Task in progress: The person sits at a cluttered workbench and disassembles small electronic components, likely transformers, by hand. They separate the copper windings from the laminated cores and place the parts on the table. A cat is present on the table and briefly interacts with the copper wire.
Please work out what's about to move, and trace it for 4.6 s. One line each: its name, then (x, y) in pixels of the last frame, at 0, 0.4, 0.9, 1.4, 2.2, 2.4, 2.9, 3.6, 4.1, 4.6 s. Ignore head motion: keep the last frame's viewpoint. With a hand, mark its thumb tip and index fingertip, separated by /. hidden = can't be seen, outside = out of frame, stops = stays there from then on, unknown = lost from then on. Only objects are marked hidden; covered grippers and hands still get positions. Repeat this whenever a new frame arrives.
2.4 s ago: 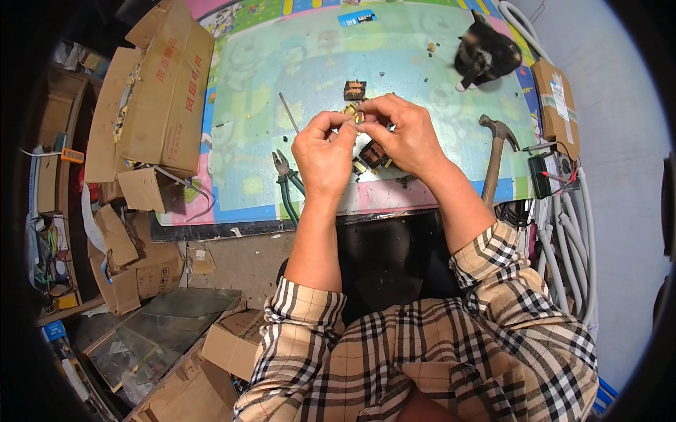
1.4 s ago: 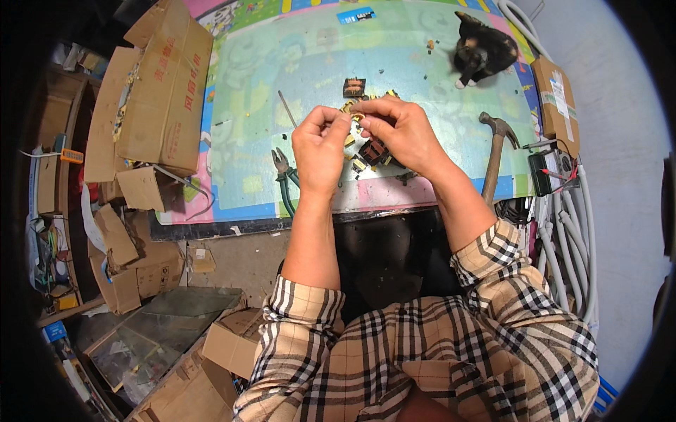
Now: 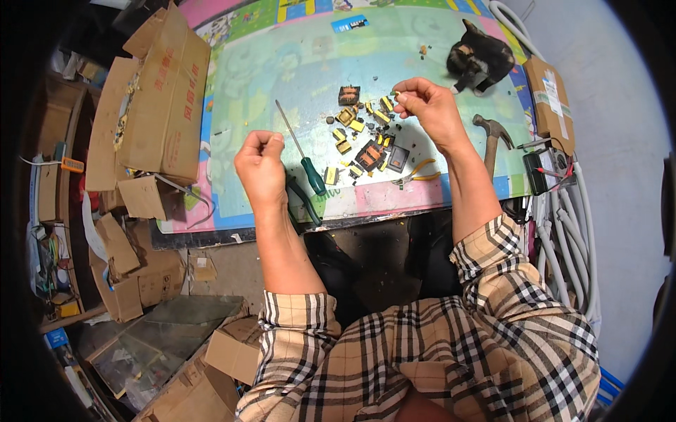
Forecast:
small transformer bobbin with copper winding: (398, 97) (354, 118) (348, 125) (353, 121) (342, 128) (350, 132) (347, 130) (338, 131) (343, 131) (352, 131)
thin copper wire strand: (338, 116) (340, 123) (343, 127) (354, 120) (357, 136) (366, 121) (360, 125) (356, 129) (369, 119) (360, 131)
left hand: (281, 135)/(281, 140) (325, 134)/(321, 128) (340, 133)/(337, 128) (346, 128)/(346, 128) (341, 132)/(343, 135) (349, 133)/(352, 137) (344, 132)/(346, 135) (333, 133)/(337, 138) (339, 134)/(342, 139) (348, 136)/(348, 138)
right hand: (401, 96)/(395, 92) (358, 126)/(352, 112) (355, 127)/(353, 125) (361, 125)/(361, 122) (373, 140)/(375, 139) (386, 115)/(388, 112) (376, 119)/(376, 119) (377, 125)/(374, 126) (401, 111)/(400, 108) (366, 133)/(372, 137)

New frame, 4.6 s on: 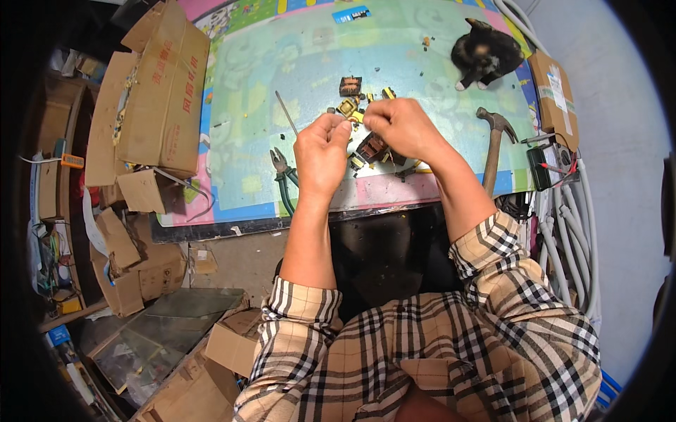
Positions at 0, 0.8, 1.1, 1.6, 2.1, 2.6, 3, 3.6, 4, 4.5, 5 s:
small transformer bobbin with copper winding: (351, 120) (342, 122) (328, 119) (354, 121) (344, 123) (336, 122) (336, 124) (350, 122) (347, 120) (342, 120) (333, 121)
thin copper wire strand: (359, 120) (364, 109) (359, 118) (360, 118) (356, 130) (346, 132) (348, 140) (358, 112) (355, 127) (359, 116) (353, 114)
left hand: (346, 126)/(346, 128) (337, 124)/(340, 129) (329, 119)/(333, 124) (350, 124)/(353, 131) (341, 123)/(346, 130) (334, 121)/(339, 128) (334, 127)/(340, 132) (346, 126)/(348, 131) (343, 120)/(345, 126) (341, 121)/(345, 126) (331, 126)/(335, 128)
right hand: (366, 122)/(371, 126) (389, 95)/(391, 100) (385, 118)/(387, 120) (375, 113)/(367, 116) (366, 132)/(373, 145) (354, 145)/(368, 157) (365, 146)/(373, 160) (382, 98)/(371, 98) (362, 135)/(366, 145) (375, 107)/(380, 119) (382, 109)/(378, 107)

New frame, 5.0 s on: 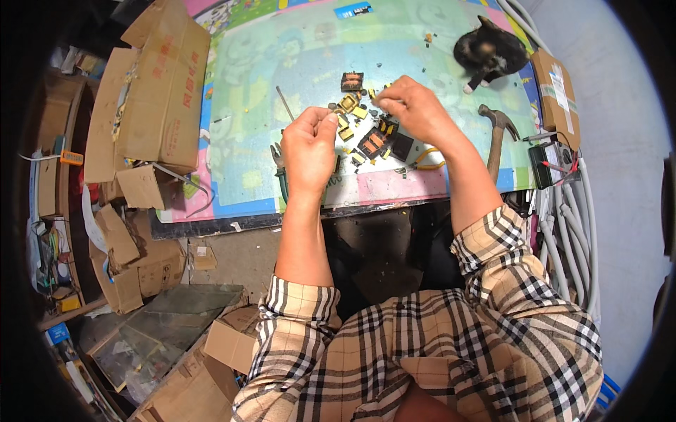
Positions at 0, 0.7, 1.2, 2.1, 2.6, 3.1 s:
small transformer bobbin with copper winding: (334, 113) (350, 117) (336, 116) (351, 117) stops
thin copper wire strand: (355, 107) (363, 116) (357, 114) (359, 109) (357, 130) (366, 113)
left hand: (332, 118)/(336, 120) (350, 116)/(353, 123) (336, 114)/(340, 121) (347, 117)/(352, 120) stops
right hand: (384, 102)/(380, 100) (379, 108)/(380, 119) (379, 104)/(379, 120) (370, 104)/(368, 113) (371, 137)/(373, 142) (393, 112)/(391, 115)

